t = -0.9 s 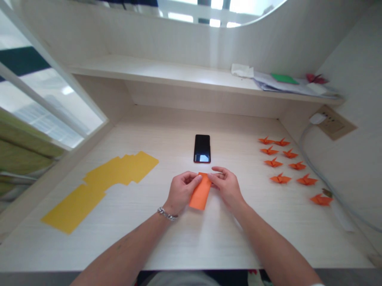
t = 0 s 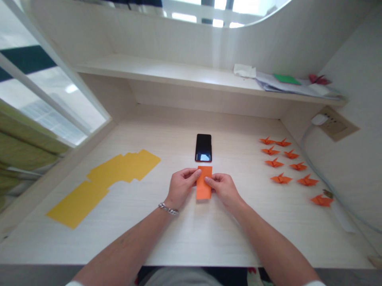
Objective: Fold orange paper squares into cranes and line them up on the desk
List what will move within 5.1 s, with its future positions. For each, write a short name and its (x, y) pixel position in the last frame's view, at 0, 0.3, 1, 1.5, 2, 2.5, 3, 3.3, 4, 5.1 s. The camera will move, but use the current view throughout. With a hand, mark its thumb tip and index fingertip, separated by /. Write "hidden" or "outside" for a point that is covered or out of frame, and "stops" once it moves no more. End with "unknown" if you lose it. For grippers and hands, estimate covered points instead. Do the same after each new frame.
orange origami paper: (204, 183) (209, 178) (208, 176) (203, 172) (202, 172) (209, 182) (208, 192) (208, 192) (206, 194) (202, 179)
left hand: (202, 172)/(203, 173) (208, 179)/(207, 184) (207, 179)/(206, 183) (203, 175)/(202, 179) (202, 174)/(200, 179) (200, 173)/(199, 180) (207, 180)/(205, 184) (206, 179)/(206, 182) (205, 179)/(205, 180) (198, 173)/(198, 173)
right hand: (205, 179)/(206, 182) (210, 175)/(210, 178) (208, 178)/(207, 179) (206, 177)/(207, 182) (208, 177)/(209, 173) (214, 174)/(213, 174) (212, 175)/(210, 178) (212, 175)/(210, 180) (207, 183)/(207, 188) (222, 178)/(220, 180)

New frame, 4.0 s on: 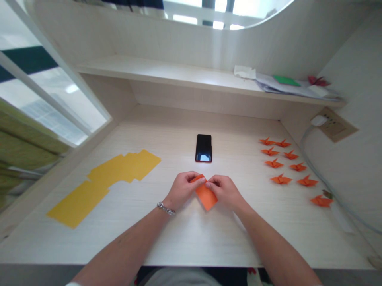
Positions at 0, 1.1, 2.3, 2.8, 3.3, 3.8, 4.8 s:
orange origami paper: (205, 194) (202, 179) (203, 187) (199, 193) (199, 195) stops
left hand: (205, 179)/(204, 180) (198, 173)/(198, 173) (204, 182)/(205, 181) (205, 184)/(206, 181) (202, 184)/(206, 184) (202, 187)/(208, 187) (204, 189)/(209, 188)
right hand: (207, 183)/(207, 188) (222, 179)/(220, 180) (210, 184)/(211, 185) (211, 185)/(209, 181) (214, 186)/(210, 180) (211, 183)/(208, 180) (209, 187)/(207, 185)

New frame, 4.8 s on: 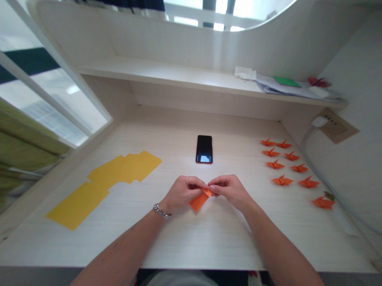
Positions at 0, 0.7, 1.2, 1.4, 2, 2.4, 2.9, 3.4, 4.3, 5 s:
left hand: (205, 190)/(209, 190) (207, 186)/(206, 183) (208, 190)/(206, 185) stops
right hand: (210, 189)/(207, 187) (211, 185)/(209, 181) (211, 187)/(208, 184) (211, 187)/(208, 185) (211, 183)/(212, 176) (211, 184)/(214, 179) (212, 183)/(215, 179) (210, 182)/(210, 185) (207, 184)/(207, 187) (208, 184)/(206, 187)

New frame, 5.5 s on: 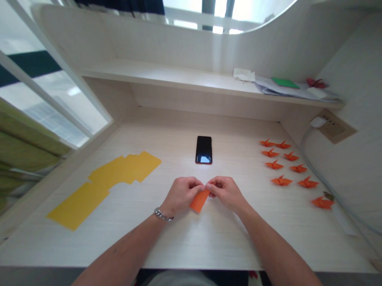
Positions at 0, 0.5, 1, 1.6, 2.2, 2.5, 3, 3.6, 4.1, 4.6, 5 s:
orange origami paper: (200, 199) (202, 188) (202, 195) (201, 194) (206, 176) (206, 190) (207, 191) (208, 193) (207, 190) (211, 188) (209, 193)
left hand: (204, 187)/(205, 190) (200, 178)/(201, 180) (202, 186)/(204, 190) (203, 186)/(205, 190) (201, 178)/(203, 176) (206, 183)/(204, 187) (205, 186)/(207, 186) (203, 189)/(208, 188) (205, 184)/(207, 184) (206, 184)/(207, 179) (207, 188)/(207, 185)
right hand: (207, 186)/(207, 188) (212, 177)/(211, 181) (211, 190)/(208, 193) (209, 188)/(207, 192) (216, 175)/(216, 180) (209, 184)/(208, 183) (209, 186)/(210, 185) (211, 184)/(211, 182) (210, 183)/(210, 181) (208, 184)/(209, 180) (210, 184)/(209, 185)

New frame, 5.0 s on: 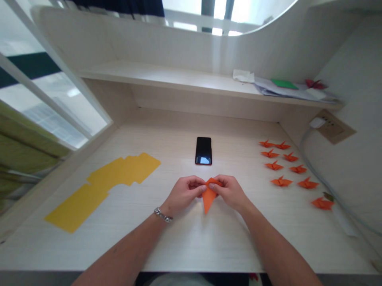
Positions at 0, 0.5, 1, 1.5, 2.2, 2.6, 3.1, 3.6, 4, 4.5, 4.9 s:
orange origami paper: (209, 195) (204, 195) (202, 195) (201, 195) (200, 192) (201, 194) (201, 190) (201, 193) (201, 195) stops
left hand: (207, 189)/(207, 187) (203, 189)/(205, 187) (203, 184)/(205, 183) (205, 184)/(205, 182) (204, 181)/(204, 179) (205, 184)/(204, 179) (205, 184)/(204, 182) (207, 185)/(208, 185) (208, 185)/(209, 187) stops
right hand: (210, 186)/(209, 186) (211, 188)/(206, 188) (207, 189)/(206, 187) (206, 188)/(205, 187) (204, 191)/(205, 186) (204, 190)/(205, 186) (208, 186)/(209, 180) (209, 183)/(212, 176) (208, 185)/(213, 179) (213, 179)/(212, 179) (208, 185)/(208, 188)

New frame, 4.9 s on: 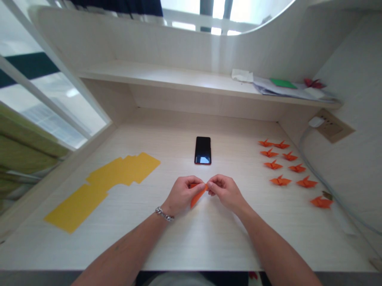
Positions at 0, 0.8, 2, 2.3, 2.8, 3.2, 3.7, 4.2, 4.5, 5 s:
orange origami paper: (198, 195) (199, 192) (198, 183) (202, 197) (210, 196) (206, 190) (208, 185) (206, 182) stops
left hand: (206, 185)/(207, 189) (203, 182)/(202, 185) (197, 176)/(197, 179) (205, 188)/(207, 190) (198, 191)/(204, 191) (203, 185)/(203, 180) (205, 184)/(203, 178) (208, 190)/(206, 183) stops
right hand: (207, 184)/(207, 187) (207, 185)/(207, 189) (216, 179)/(215, 181) (208, 187)/(209, 191) (215, 188)/(216, 192) (214, 179)/(214, 183) (208, 181)/(207, 184) (208, 181)/(204, 180) (207, 183)/(204, 181) (209, 186)/(205, 182)

